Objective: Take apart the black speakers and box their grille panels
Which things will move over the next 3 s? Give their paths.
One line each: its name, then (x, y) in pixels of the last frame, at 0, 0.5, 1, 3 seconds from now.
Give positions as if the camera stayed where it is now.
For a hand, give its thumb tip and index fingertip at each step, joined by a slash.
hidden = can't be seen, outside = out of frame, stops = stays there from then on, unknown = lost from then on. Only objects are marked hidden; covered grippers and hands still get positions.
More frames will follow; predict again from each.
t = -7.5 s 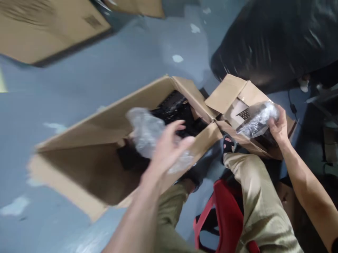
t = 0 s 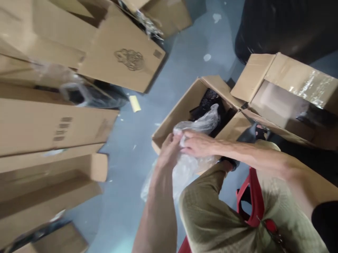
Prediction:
bunch of clear plastic bags: (182, 155) (180, 155) (177, 155) (189, 162)
black grille panel in clear bag: hidden (303, 109) (281, 105) (194, 130)
right hand: (182, 150)/(184, 150) (297, 112)/(300, 107) (297, 96)/(293, 94) (206, 139)/(207, 141)

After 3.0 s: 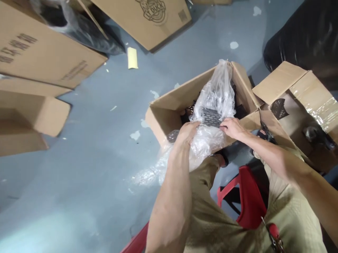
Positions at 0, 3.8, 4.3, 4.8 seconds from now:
bunch of clear plastic bags: (198, 144) hidden hidden (206, 128)

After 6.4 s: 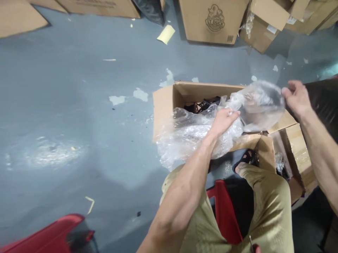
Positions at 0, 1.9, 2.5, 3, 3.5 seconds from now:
bunch of clear plastic bags: (193, 135) (205, 126) (209, 127) (218, 126) (226, 125)
black grille panel in clear bag: (259, 107) (237, 113) (257, 106) hidden hidden
black grille panel in clear bag: (281, 166) hidden hidden (277, 162) (289, 149)
left hand: (237, 111)/(232, 119) (205, 97)/(194, 98) (247, 118)/(242, 122) unknown
right hand: (284, 87)/(291, 86) (254, 116)/(256, 116) (273, 103)/(275, 106) (279, 161)/(283, 163) (312, 158)/(309, 154)

